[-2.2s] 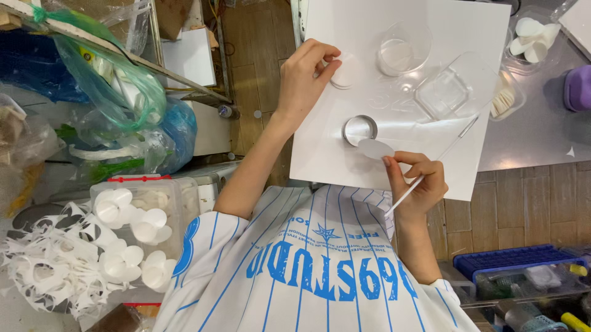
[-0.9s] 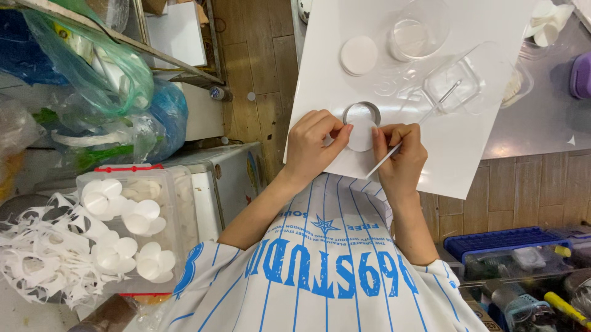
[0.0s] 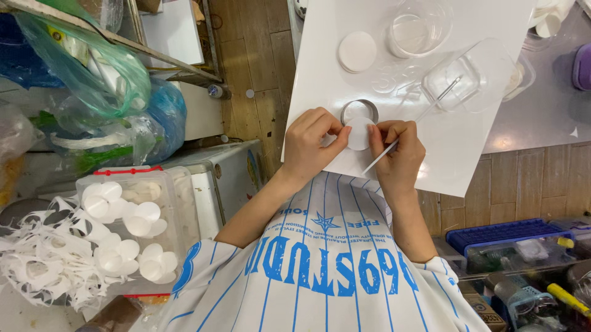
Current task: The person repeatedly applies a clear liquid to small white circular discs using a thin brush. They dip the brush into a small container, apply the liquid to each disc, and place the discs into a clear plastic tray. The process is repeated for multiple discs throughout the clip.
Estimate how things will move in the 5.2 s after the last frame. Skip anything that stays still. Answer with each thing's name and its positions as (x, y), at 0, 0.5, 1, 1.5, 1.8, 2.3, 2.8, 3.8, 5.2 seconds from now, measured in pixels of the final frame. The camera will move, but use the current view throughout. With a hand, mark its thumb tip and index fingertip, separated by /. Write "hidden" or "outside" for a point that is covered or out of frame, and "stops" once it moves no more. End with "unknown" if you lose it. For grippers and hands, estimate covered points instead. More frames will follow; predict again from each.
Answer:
thin white brush: (412, 125) (405, 126) (408, 128) (524, 70) (511, 159) (441, 167) (434, 133) (408, 129) (420, 131)
thin white disc: (357, 51) (357, 51) (357, 51) (357, 51) (357, 51) (357, 54) (388, 118) (355, 129) (355, 126)
left hand: (349, 126)/(337, 133) (362, 139)/(354, 131) (356, 144)/(354, 130) (361, 143)/(357, 138) (357, 87)/(352, 52) (361, 79)/(359, 31) (388, 145)/(387, 91) (343, 124)/(334, 129) (355, 133)/(346, 127)
right hand: (371, 126)/(390, 137) (376, 138)/(384, 143) (370, 151)/(375, 129) (506, 43)/(492, 70) (493, 130)/(500, 124) (429, 149)/(426, 136) (400, 112)/(419, 96) (370, 119)/(385, 107) (384, 154)/(396, 113)

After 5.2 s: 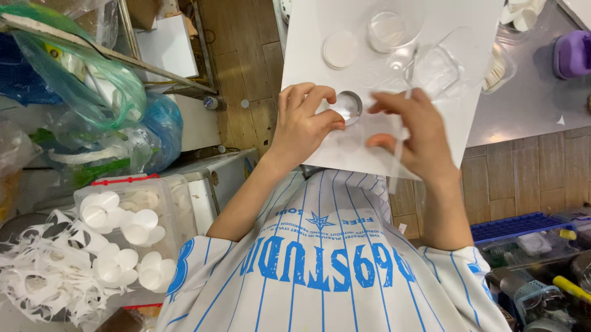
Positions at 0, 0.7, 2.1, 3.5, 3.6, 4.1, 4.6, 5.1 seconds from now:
thin white brush: (404, 120) (474, 143) (427, 143) (422, 117) (434, 115) (391, 120) (388, 121) (400, 121)
thin white disc: (341, 49) (341, 49) (341, 49) (371, 106) (376, 108) (344, 125) (342, 124) (349, 122)
left hand: (344, 127)/(335, 122) (349, 132)/(338, 123) (360, 129)/(349, 120) (366, 134)/(355, 85) (362, 132)/(350, 101) (326, 118)/(318, 119) (329, 119)/(320, 124) (344, 127)/(337, 125)
right hand: (371, 144)/(381, 105) (436, 127)/(441, 117) (401, 132)/(407, 121) (384, 106)/(409, 116) (388, 106)/(413, 116) (358, 117)/(370, 117) (353, 113)/(376, 122) (353, 120)/(372, 128)

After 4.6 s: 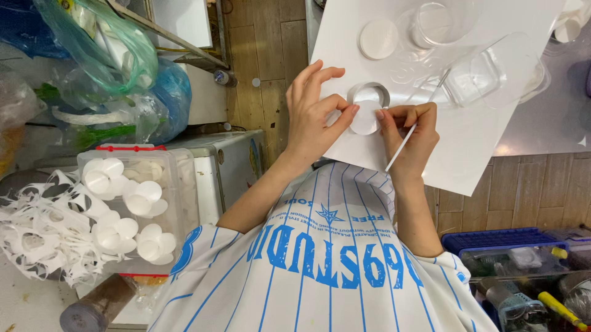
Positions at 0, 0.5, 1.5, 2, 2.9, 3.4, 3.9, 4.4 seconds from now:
thin white brush: (417, 121) (431, 122) (535, 99) (449, 142) (447, 126) (449, 130) (463, 170) (458, 170)
left hand: (356, 111)/(345, 115) (371, 122)/(364, 119) (372, 124)/(359, 117) (368, 122)/(361, 114) (370, 123)/(359, 113) (375, 126)/(368, 112) (382, 66)/(381, 11) (383, 66)/(391, 12)
right hand: (381, 109)/(404, 120) (380, 116)/(401, 127) (532, 73)/(515, 89) (394, 133)/(400, 126) (400, 115)/(403, 116) (413, 116)/(413, 119) (431, 142)/(430, 140) (434, 144)/(431, 136)

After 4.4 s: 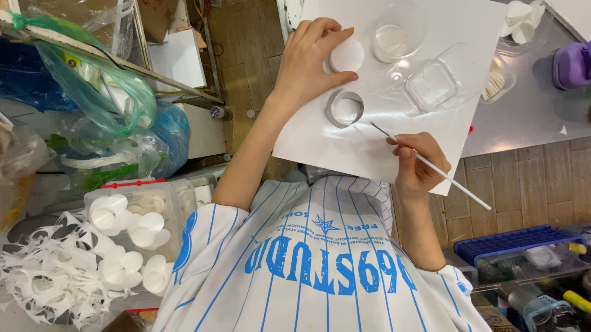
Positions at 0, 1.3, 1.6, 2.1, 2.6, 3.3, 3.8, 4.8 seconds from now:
thin white brush: (430, 165) (380, 143) (379, 142) (379, 142) (380, 144) (521, 57) (429, 138) (421, 134)
thin white disc: (346, 55) (341, 134) (339, 134) (340, 134) (346, 133) (347, 130) hidden hidden
left hand: (352, 80)/(350, 32) (332, 133)/(325, 135) (331, 131)/(323, 135) (332, 131)/(323, 135) (345, 134)/(338, 132) (349, 140)/(342, 132) (348, 143)/(342, 126) (347, 144)/(343, 122)
right hand: (404, 144)/(402, 137) (356, 130)/(376, 134) (356, 127)/(375, 134) (355, 127)/(375, 135) (358, 138)/(369, 144) (502, 47)/(488, 57) (393, 126)/(396, 128) (388, 123)/(384, 131)

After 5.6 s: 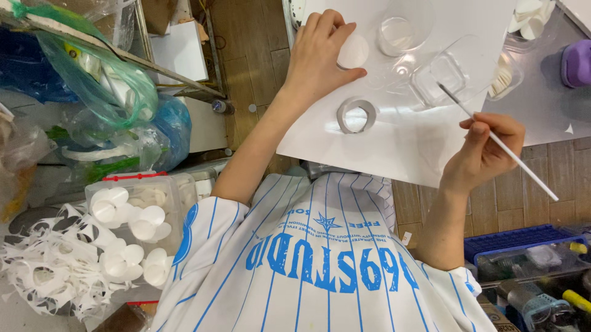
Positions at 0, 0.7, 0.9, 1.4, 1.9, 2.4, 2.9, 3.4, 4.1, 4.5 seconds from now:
thin white brush: (498, 141) (502, 139) (441, 156) (399, 134) (396, 131) (396, 128) (403, 128) (416, 109) (445, 156) (424, 156)
thin white disc: (352, 52) (347, 70) (341, 113) (354, 128) (351, 126) (351, 125) (358, 122) stops
left hand: (361, 74)/(353, 27) (355, 99)/(350, 45) (351, 137)/(348, 85) (345, 124)/(342, 103) (338, 118)/(333, 103) (339, 116)/(333, 102) (354, 125)/(350, 120) (359, 128)/(352, 121) stops
right hand: (480, 127)/(483, 121) (480, 120)/(468, 120) (412, 140)/(403, 131) (368, 122)/(391, 133) (366, 115)/(387, 128) (366, 112)/(387, 126) (365, 119)/(385, 129) (382, 132)/(395, 114) (421, 130)/(427, 129) (398, 141)/(405, 141)

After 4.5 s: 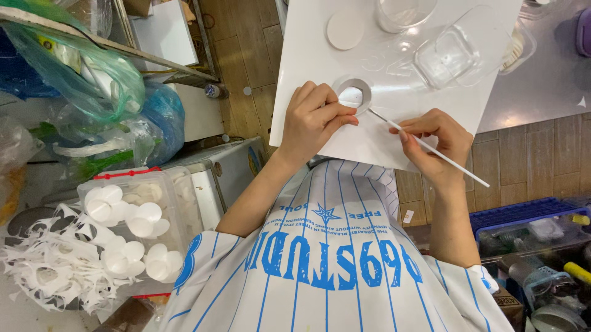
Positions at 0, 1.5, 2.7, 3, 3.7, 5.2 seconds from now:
thin white brush: (428, 147) (402, 154) (416, 146) (405, 140) (425, 140) (389, 114)
round metal ring mold: (353, 96) (341, 93) (338, 89) (338, 89) (333, 94) (338, 91)
thin white disc: (354, 112) (340, 112) hidden hidden hidden hidden
thin white disc: hidden hidden (299, 126) (356, 129) (373, 134) (333, 116)
left hand: (358, 123)/(351, 111) (352, 117)/(339, 108) (318, 133)/(298, 111) (361, 127)/(347, 108) (329, 115)/(329, 111) (323, 108)/(315, 111)
right hand: (400, 131)/(407, 131) (382, 135)/(388, 137) (382, 137)/(385, 130) (373, 132)/(377, 127) (391, 130)/(399, 129) (352, 104)/(378, 115)

